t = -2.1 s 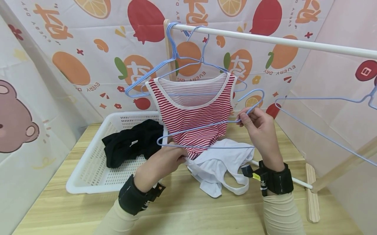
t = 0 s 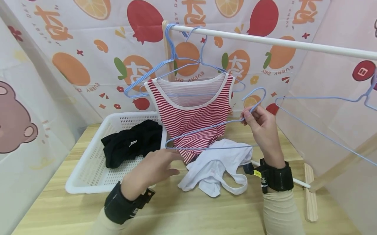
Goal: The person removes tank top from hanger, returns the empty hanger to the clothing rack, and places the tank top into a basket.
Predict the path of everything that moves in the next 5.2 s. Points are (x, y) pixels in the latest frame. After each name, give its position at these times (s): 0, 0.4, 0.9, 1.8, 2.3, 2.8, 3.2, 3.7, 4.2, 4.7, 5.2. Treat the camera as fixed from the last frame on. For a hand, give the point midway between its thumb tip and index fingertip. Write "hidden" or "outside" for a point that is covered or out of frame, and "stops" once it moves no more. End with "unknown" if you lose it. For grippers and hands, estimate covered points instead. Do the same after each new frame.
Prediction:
blue wire hanger: (232, 130) (232, 130) (233, 129) (233, 128) (237, 126) (247, 113) (256, 99) (264, 86) (270, 80) (281, 80) (289, 87)
left hand: (171, 169) (148, 171) (120, 179) (98, 192) stops
right hand: (234, 112) (235, 112) (236, 111) (237, 110) (241, 109) (251, 96) (259, 82) (268, 68) (272, 59) (283, 54) (294, 62)

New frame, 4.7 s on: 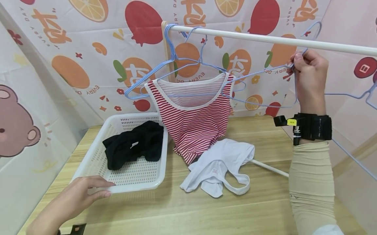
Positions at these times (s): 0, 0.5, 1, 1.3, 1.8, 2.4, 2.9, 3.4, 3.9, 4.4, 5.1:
blue wire hanger: (284, 78) (293, 86) (300, 82) (301, 83) (296, 92) (297, 104) (302, 113) stops
right hand: (285, 52) (296, 60) (300, 56) (303, 54) (299, 64) (298, 71) (280, 93) (247, 127) (223, 144) (214, 151) (208, 159)

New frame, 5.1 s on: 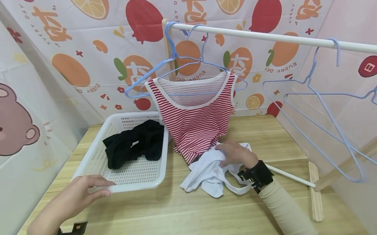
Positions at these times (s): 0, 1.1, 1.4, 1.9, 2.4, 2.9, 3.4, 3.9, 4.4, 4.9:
white tank top: (214, 168) (212, 169) (213, 169) (219, 167) (223, 164) (221, 160) (219, 157) (215, 154) (212, 152) (209, 151)
right hand: (209, 159) (209, 160) (210, 157) (214, 153) (219, 148) (219, 144) (218, 140) (216, 137) (213, 135) (210, 134)

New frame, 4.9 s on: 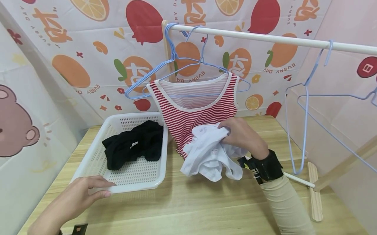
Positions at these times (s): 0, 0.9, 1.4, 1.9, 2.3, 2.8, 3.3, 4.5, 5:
white tank top: (210, 152) (203, 150) (200, 149) (198, 148) (196, 147) (193, 146) (188, 146) (180, 148) (176, 149)
right hand: (210, 135) (203, 133) (200, 132) (198, 132) (197, 129) (193, 129) (189, 129) (178, 130) (175, 131)

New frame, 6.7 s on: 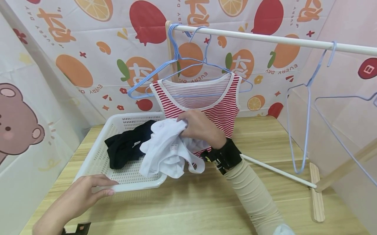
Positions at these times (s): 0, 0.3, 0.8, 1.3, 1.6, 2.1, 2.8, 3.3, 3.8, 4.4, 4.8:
white tank top: (170, 148) (167, 147) (163, 148) (160, 149) (160, 150) (158, 150) (155, 151) (152, 152) (149, 152) (143, 153) (138, 154)
right hand: (168, 128) (166, 128) (161, 131) (158, 131) (158, 131) (156, 131) (153, 132) (151, 133) (146, 132) (138, 133) (133, 133)

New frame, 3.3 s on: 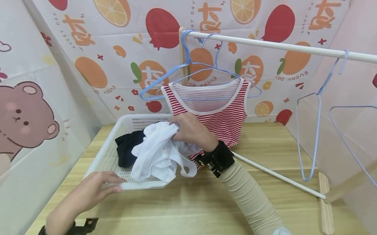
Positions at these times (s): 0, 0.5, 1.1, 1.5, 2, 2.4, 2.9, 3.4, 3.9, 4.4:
white tank top: (161, 151) (158, 151) (152, 152) (147, 153) (142, 153) (139, 153) (133, 150) (133, 146) stops
right hand: (160, 133) (156, 132) (149, 132) (144, 132) (138, 132) (134, 131) (128, 130) (125, 125) (128, 123) (128, 127)

